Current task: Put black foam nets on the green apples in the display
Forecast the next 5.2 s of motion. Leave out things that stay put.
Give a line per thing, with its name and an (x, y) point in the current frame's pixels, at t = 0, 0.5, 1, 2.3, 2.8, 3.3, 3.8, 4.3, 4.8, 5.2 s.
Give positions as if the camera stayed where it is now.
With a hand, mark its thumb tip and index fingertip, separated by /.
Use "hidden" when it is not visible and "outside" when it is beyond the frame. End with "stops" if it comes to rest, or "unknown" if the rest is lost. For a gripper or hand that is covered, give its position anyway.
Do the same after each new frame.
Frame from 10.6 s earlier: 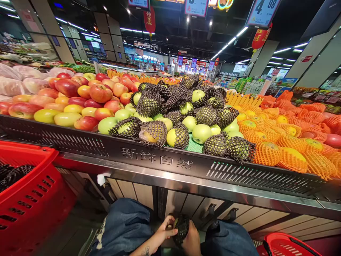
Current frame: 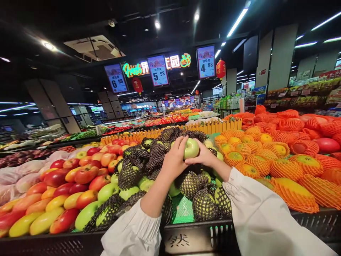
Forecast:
green apple: (191, 149) (196, 142) (200, 139) (191, 152) (191, 153) (182, 148) (181, 148) (184, 149) stops
black foam net: hidden hidden (155, 152) (185, 143) (190, 145) (189, 146) (189, 148) (186, 149) stops
left hand: (189, 158)/(189, 137) (169, 150)/(163, 148) (160, 159)/(157, 160) (182, 149)/(185, 149) unknown
right hand: (185, 163)/(186, 143) (188, 154)/(198, 134) (190, 150)/(204, 132) (188, 166)/(189, 145) (189, 172)/(187, 147) (206, 142)/(191, 142) (201, 146)/(201, 140) (193, 144)/(197, 143) (189, 152)/(192, 147) (200, 142)/(192, 141)

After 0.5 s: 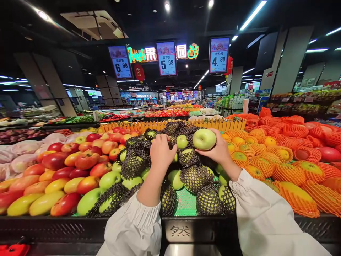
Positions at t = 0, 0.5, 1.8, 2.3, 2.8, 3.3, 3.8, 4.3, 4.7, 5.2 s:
green apple: (204, 139) (208, 136) (199, 149) (198, 149) (191, 143) (190, 143) (193, 145) (191, 147) (193, 147) (194, 148)
black foam net: hidden (160, 145) (194, 139) (198, 142) (198, 143) (198, 145) (195, 146) (193, 146) (195, 147) (197, 148)
left hand: (175, 144)/(169, 142) (164, 153)/(161, 152) (191, 145)/(193, 145) unknown
right hand: (195, 150)/(207, 131) (198, 146)/(212, 130) (195, 163)/(197, 142) (195, 168)/(195, 143) (217, 141)/(199, 138) (212, 143)/(211, 138) (204, 141)/(205, 141) (197, 148)/(200, 143) (210, 140)/(200, 138) (197, 158)/(197, 134)

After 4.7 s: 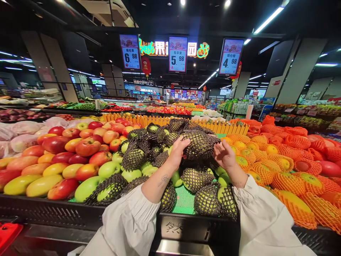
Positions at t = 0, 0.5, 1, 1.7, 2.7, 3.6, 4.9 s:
green apple: (198, 146) (199, 147) (204, 148) (206, 146) (209, 147) (191, 137) (110, 165)
black foam net: (199, 146) (202, 148) (207, 148) (205, 146) (207, 147) (192, 139) (111, 165)
left hand: (190, 140)/(189, 140) (200, 145)/(193, 138) (201, 144)/(194, 139) (193, 140)/(189, 142) (209, 164)/(205, 132) (201, 150)/(184, 129) (121, 169)/(100, 156)
right hand: (216, 141)/(205, 137) (201, 157)/(202, 133) (202, 149)/(205, 134) (212, 146)/(208, 137) (210, 146)/(208, 134) (230, 131)/(221, 133) (209, 145)/(212, 146)

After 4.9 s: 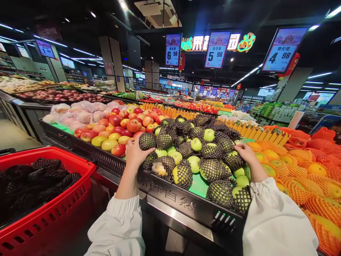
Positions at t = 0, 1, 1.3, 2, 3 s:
black foam net: hidden (183, 127) (195, 113) (222, 137) (218, 143)
left hand: (154, 147)/(142, 134) (187, 134)/(183, 131) (197, 122)/(195, 112) (210, 158)/(221, 144) (212, 155)/(215, 146)

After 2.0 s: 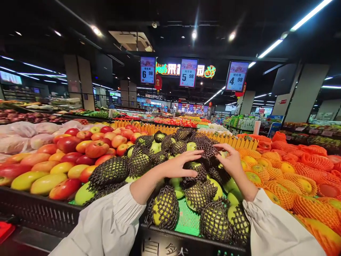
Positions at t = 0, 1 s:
black foam net: (205, 149) (203, 156)
right hand: (214, 153)/(211, 147) (208, 159)/(208, 160)

